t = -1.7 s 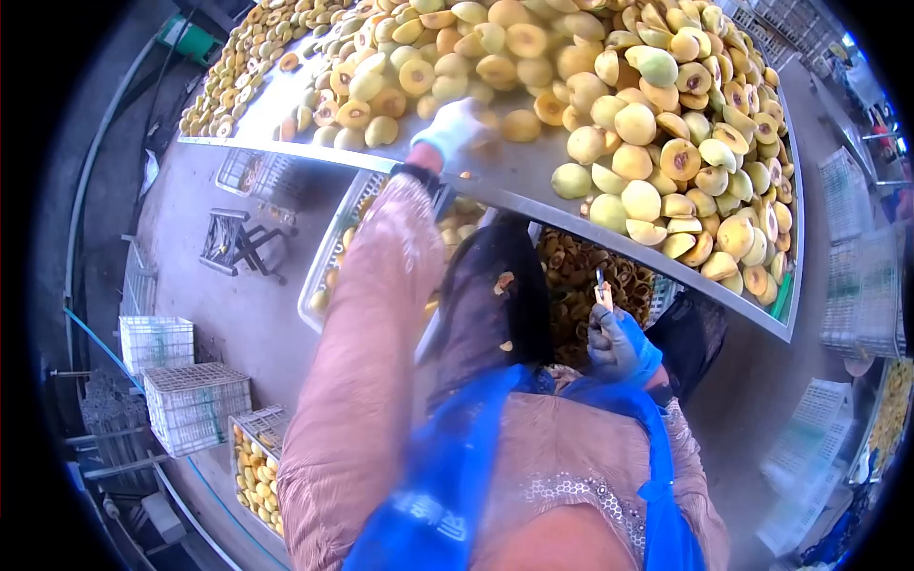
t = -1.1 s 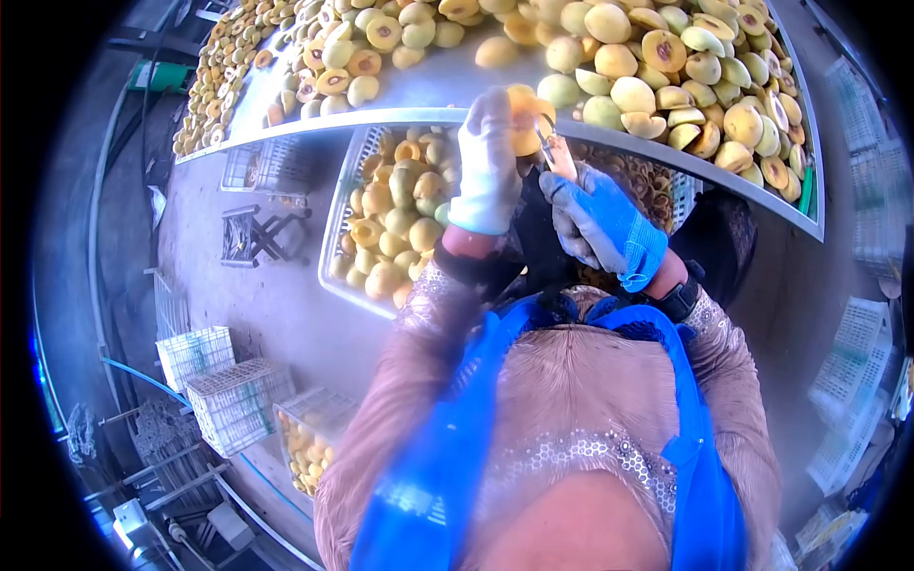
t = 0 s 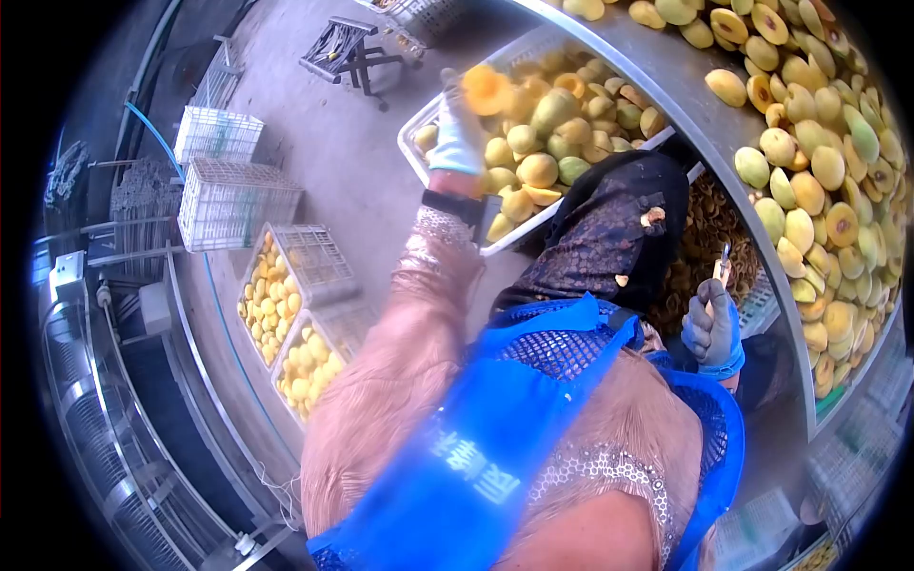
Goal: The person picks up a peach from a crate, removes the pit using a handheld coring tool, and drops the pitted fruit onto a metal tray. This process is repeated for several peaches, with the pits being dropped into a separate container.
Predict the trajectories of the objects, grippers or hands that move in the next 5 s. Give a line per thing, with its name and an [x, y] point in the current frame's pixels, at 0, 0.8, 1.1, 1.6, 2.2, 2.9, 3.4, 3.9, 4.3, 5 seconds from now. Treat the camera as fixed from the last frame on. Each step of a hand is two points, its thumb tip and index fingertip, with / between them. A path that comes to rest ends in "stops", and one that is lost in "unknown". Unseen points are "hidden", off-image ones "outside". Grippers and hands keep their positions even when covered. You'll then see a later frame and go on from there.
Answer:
wooden-handled coring tool: [721, 268] [711, 229] [714, 191] [743, 214] [765, 200] [781, 277] [773, 274] [776, 267] [828, 282] [798, 257]
yellow peach half: hidden hidden hidden hidden hidden hidden hidden [744, 70] [762, 218] [733, 318]
left hand: [447, 70]/[485, 73] [483, 77]/[480, 75] [583, 106]/[621, 113] [703, 241]/[722, 247] [700, 169]/[739, 252] outside [717, 35]/[694, 4] [725, 28]/[750, 63] [769, 188]/[785, 202] [748, 320]/[753, 318]
right hand: [717, 283]/[705, 294] [698, 241]/[692, 251] [686, 206]/[676, 188] [706, 225]/[700, 217] [732, 214]/[733, 203] [757, 277]/[757, 272] [750, 274]/[750, 269] [749, 275]/[746, 265] [800, 282]/[796, 269] [762, 284]/[761, 259]

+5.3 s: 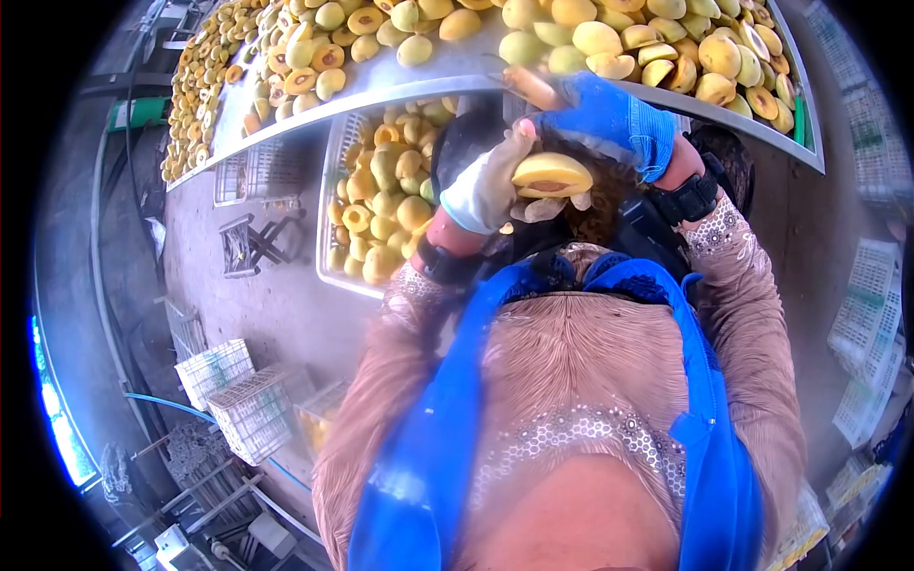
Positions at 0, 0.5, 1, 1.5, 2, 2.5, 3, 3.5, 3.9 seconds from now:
wooden-handled coring tool: [527, 86] [552, 125] [543, 132] [548, 135] [550, 141] [536, 152] [562, 171] [575, 145] [579, 159]
yellow peach half: [551, 176] [484, 107] [510, 105] [518, 105] [528, 108] [540, 115] [376, 134] hidden hidden
left hand: [517, 113]/[575, 156] [415, 94]/[492, 80] [442, 89]/[522, 88] [464, 84]/[520, 77] [486, 90]/[499, 84] [499, 71]/[533, 70] [384, 142]/[351, 126] [350, 197]/[340, 195] [415, 41]/[403, 37]
right hand: [546, 132]/[524, 108] [539, 154]/[526, 150] [533, 161]/[526, 158] [538, 158]/[520, 166] [543, 170]/[529, 182] [543, 166]/[558, 198] [561, 191]/[576, 204] [569, 171]/[582, 181] [571, 181]/[584, 193]

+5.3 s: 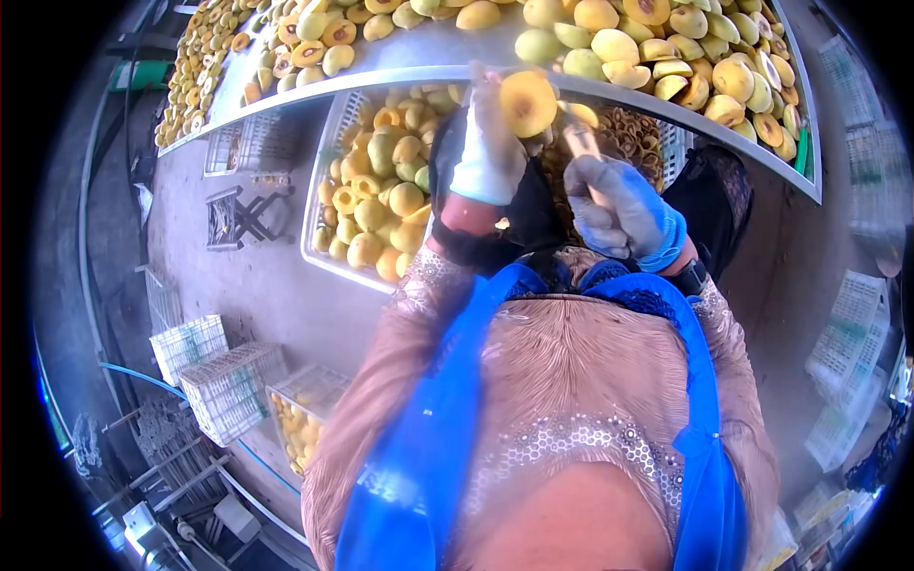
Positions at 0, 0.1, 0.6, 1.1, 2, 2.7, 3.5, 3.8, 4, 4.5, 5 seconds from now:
wooden-handled coring tool: [578, 138] [570, 139] [565, 156] [592, 180] [597, 166] [547, 94] [566, 141] [573, 128] [597, 109] [613, 100] [585, 126]
pale yellow peach half: [526, 104] [536, 109] [562, 120] [424, 133] hidden hidden hidden hidden hidden hidden hidden
yellow peach half: hidden hidden hidden hidden hidden [482, 53] [545, 111] [543, 103] [560, 103] [537, 98] [550, 93]
left hand: [488, 75]/[515, 65] [491, 78]/[517, 68] [512, 81]/[560, 92] [371, 129]/[396, 125] outside [434, 26]/[460, 20] [500, 55]/[543, 82] [512, 76]/[540, 68] [532, 97]/[547, 65] [502, 56]/[515, 48] [513, 57]/[545, 60]
right hand: [593, 155]/[576, 186] [570, 159]/[564, 186] [565, 169]/[569, 199] [588, 191]/[591, 207] [592, 182]/[600, 197] [534, 152]/[546, 150] [556, 168]/[530, 178] [564, 146]/[565, 163] [577, 127]/[574, 138] [585, 128]/[581, 135] [564, 147]/[558, 149]

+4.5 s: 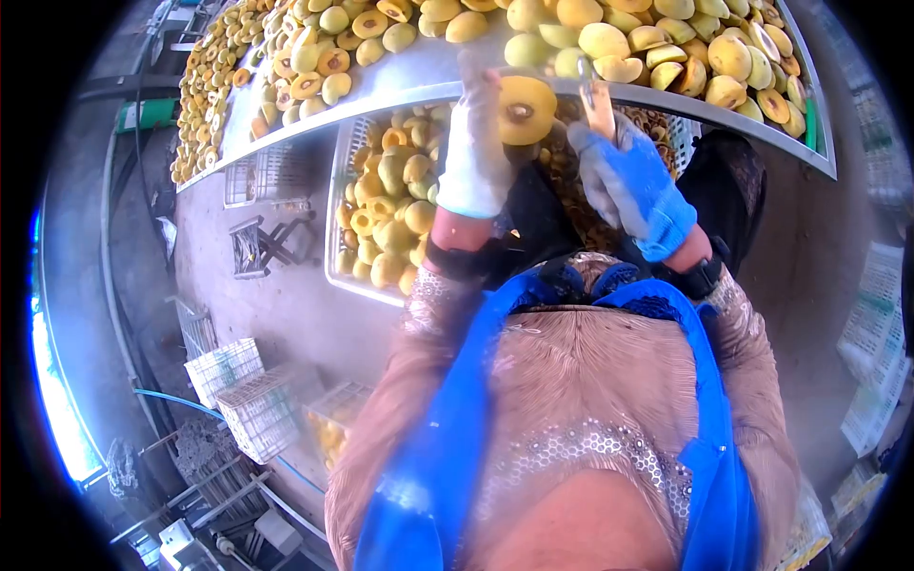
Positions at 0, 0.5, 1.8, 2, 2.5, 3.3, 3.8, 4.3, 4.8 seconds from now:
wooden-handled coring tool: [597, 103] [570, 135] [586, 144] [592, 148] [568, 171] [583, 152] [618, 163] [582, 117] [532, 117]
yellow peach half: [523, 110] [534, 103] [569, 114] [577, 112] [592, 125] hidden hidden hidden hidden
yellow peach half: hidden hidden hidden hidden hidden hidden hidden [401, 25] [508, 95]
left hand: [478, 74]/[495, 61] [489, 73]/[524, 70] [536, 71]/[562, 83] [551, 68]/[567, 82] [555, 83]/[570, 106] [346, 214]/[331, 212] [403, 3]/outside [370, 2]/[392, 1] [445, 55]/[493, 63]
right hand: [570, 137]/[569, 144] [550, 161]/[547, 162] [565, 173]/[577, 193] [582, 173]/[596, 201] [587, 186]/[592, 217] [577, 185]/[588, 189] [609, 185]/[624, 199] [573, 139]/[595, 160] [521, 152]/[515, 161]

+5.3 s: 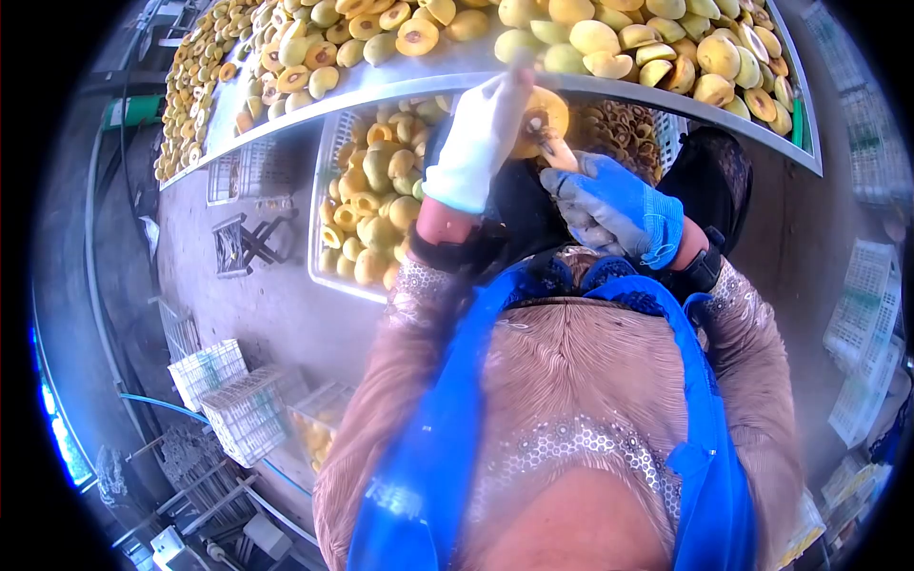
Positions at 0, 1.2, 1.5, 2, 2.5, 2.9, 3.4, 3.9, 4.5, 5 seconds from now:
wooden-handled coring tool: [556, 150] [550, 162] [564, 154] [531, 93] [527, 130] [540, 139] [554, 146] [543, 151] [535, 161] [508, 198]
orange-yellow peach half: [417, 37] [417, 37] [417, 37] [442, 43] [510, 101] [514, 108] [534, 111] [538, 107] [555, 121] [408, 132]
left hand: [519, 70]/[524, 95] [329, 212]/[317, 223] [369, 42]/[358, 37] [425, 32]/[433, 25] [452, 68]/[483, 71] [455, 82]/[478, 76] [484, 82]/[503, 74] [506, 75]/[518, 72] [540, 89]/[544, 87] [409, 125]/[402, 112]
right hand: [543, 179]/[560, 192] [550, 184]/[562, 193] [562, 174]/[573, 185] [527, 120]/[543, 142] [513, 157]/[505, 172] [526, 169]/[515, 173] [534, 178]/[540, 189] [532, 175]/[527, 199] [543, 172]/[553, 198] [525, 196]/[534, 219]

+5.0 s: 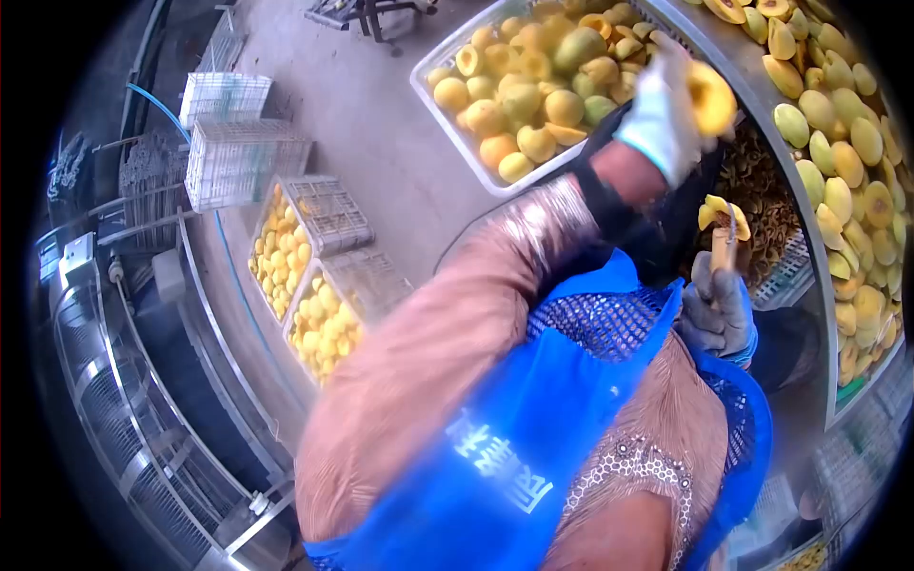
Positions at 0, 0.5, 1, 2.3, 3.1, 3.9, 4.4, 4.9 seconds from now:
wooden-handled coring tool: [724, 246] [753, 240] [737, 232] [746, 240] [765, 260] [774, 293] [822, 288] [824, 269]
greenish-yellow peach half: [791, 124] [791, 124] [791, 124] [791, 124] [787, 119] [787, 117] [805, 139] [801, 186]
left hand: [719, 96]/[718, 77] [520, 136]/[513, 122] [525, 123]/[511, 110] [753, 191]/[762, 167] [824, 200]/[820, 162] [829, 209]/[827, 146] [846, 133]/[851, 155] [847, 179]/[837, 187]
right hand: [737, 263]/[724, 283] [734, 249]/[734, 266] [709, 250]/[711, 260] [733, 261]/[726, 272] [741, 274]/[741, 283] [751, 296]/[754, 299] [802, 295]/[791, 298] [804, 280]/[791, 268]

